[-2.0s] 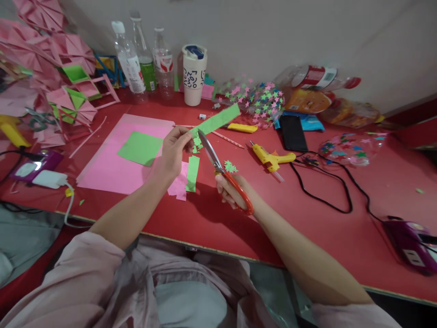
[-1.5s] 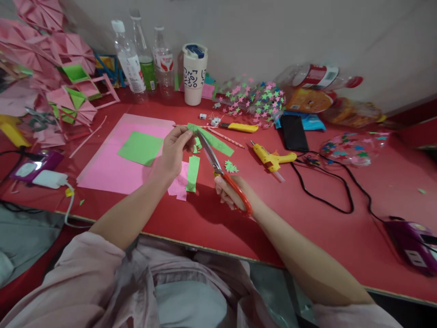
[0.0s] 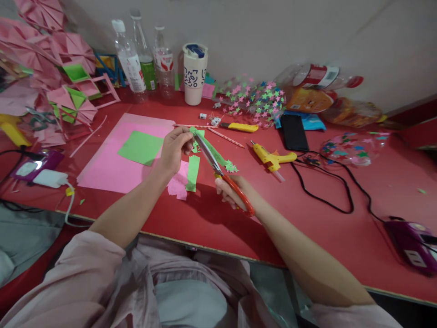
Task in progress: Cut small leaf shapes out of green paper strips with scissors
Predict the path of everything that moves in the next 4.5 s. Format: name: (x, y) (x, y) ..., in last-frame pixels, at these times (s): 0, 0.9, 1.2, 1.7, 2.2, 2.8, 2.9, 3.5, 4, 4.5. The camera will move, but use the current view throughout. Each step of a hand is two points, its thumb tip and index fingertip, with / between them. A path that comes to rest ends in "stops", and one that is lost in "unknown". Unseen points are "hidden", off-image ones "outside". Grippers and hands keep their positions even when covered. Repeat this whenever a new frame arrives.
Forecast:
long green paper strip: (212, 150) (208, 150) (208, 149) (208, 149) (213, 151) (213, 151) (210, 150) (220, 132) stops

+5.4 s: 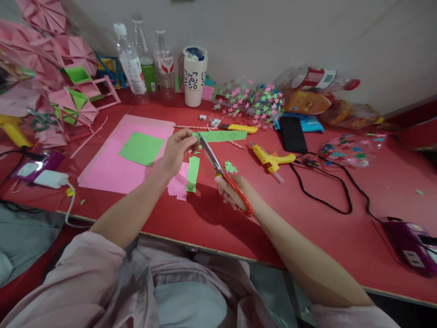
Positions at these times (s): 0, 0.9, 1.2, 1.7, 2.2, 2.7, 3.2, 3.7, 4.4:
long green paper strip: (222, 136) (217, 146) (220, 139) (218, 142) (194, 136) (197, 138) (197, 140) (197, 141) (198, 143)

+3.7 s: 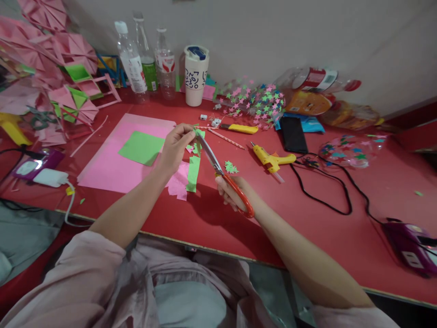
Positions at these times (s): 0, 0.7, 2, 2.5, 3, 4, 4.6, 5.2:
red-handled scissors: (221, 172) (221, 171) (220, 173) (220, 173) (219, 174) (236, 162) (255, 153) (269, 151)
long green paper strip: (198, 140) (199, 143) (200, 145) (204, 145) (211, 151) (210, 152) (218, 166) (249, 159)
left hand: (194, 133)/(194, 136) (195, 134)/(194, 138) (195, 137)/(193, 140) (198, 137)/(194, 143) (200, 138)/(195, 149) (201, 139)/(196, 145) (213, 149)/(208, 154) (228, 169)/(223, 170)
right hand: (213, 174)/(223, 192) (213, 175)/(223, 191) (212, 176)/(220, 192) (212, 176)/(218, 193) (210, 177)/(218, 193) (221, 168)/(227, 181) (234, 161)/(240, 168) (250, 154)/(256, 161)

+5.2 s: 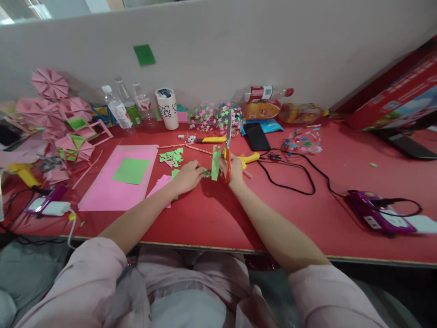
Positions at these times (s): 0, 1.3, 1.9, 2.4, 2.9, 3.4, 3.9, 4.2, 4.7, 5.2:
red-handled scissors: (228, 153) (205, 167) (195, 175) stops
long green paper strip: (216, 162) (181, 151) (170, 146) (170, 148) (171, 149) (170, 149) (170, 149) (171, 149) (168, 155) (172, 157)
left hand: (203, 174)/(201, 176) (181, 155)/(179, 159) (170, 150)/(170, 156) (171, 150)/(171, 157) (172, 151)/(171, 158) (172, 151)/(171, 158) (171, 151)/(170, 157) (172, 150)/(171, 157) (167, 147)/(168, 153) (169, 151)/(168, 157)
right hand: (216, 159)/(221, 163) (195, 172)/(203, 178) (186, 183)/(199, 190) (188, 178)/(197, 190) (187, 179)/(197, 190) (187, 178)/(197, 189) (187, 178)/(199, 189) (188, 178)/(199, 189) (188, 179)/(199, 189) (187, 179)/(196, 192)

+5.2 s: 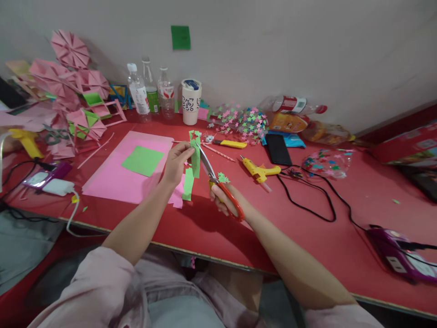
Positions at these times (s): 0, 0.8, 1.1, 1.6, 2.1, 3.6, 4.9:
long green paper strip: (196, 156) (195, 157) (196, 157) (199, 157) (199, 156) (183, 146) (179, 144)

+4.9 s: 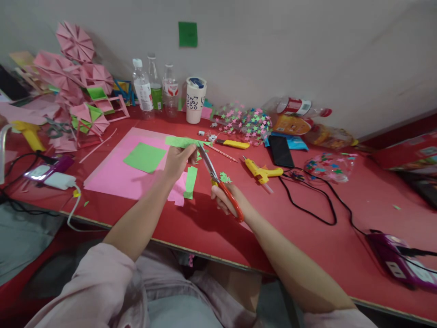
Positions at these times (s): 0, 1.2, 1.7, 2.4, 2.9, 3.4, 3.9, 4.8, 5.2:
red-handled scissors: (216, 179) (216, 179) (216, 178) (215, 179) (214, 180) (216, 179) (217, 179) (236, 169) (240, 169)
long green paper strip: (183, 142) (182, 140) (182, 140) (188, 147) (191, 151) (191, 151) (192, 152) (207, 168) (214, 164)
left hand: (195, 144)/(196, 156) (195, 144)/(194, 155) (194, 145)/(194, 156) (198, 142)/(197, 154) (200, 144)/(201, 160) (200, 144)/(201, 160) (201, 146)/(202, 161) (218, 178)/(206, 186) (220, 176)/(216, 183)
right hand: (210, 184)/(215, 197) (209, 182)/(218, 197) (209, 182)/(217, 197) (213, 182)/(214, 198) (211, 181)/(212, 199) (211, 180)/(214, 198) (212, 179)/(214, 197) (221, 177)/(226, 184) (223, 176)/(227, 183)

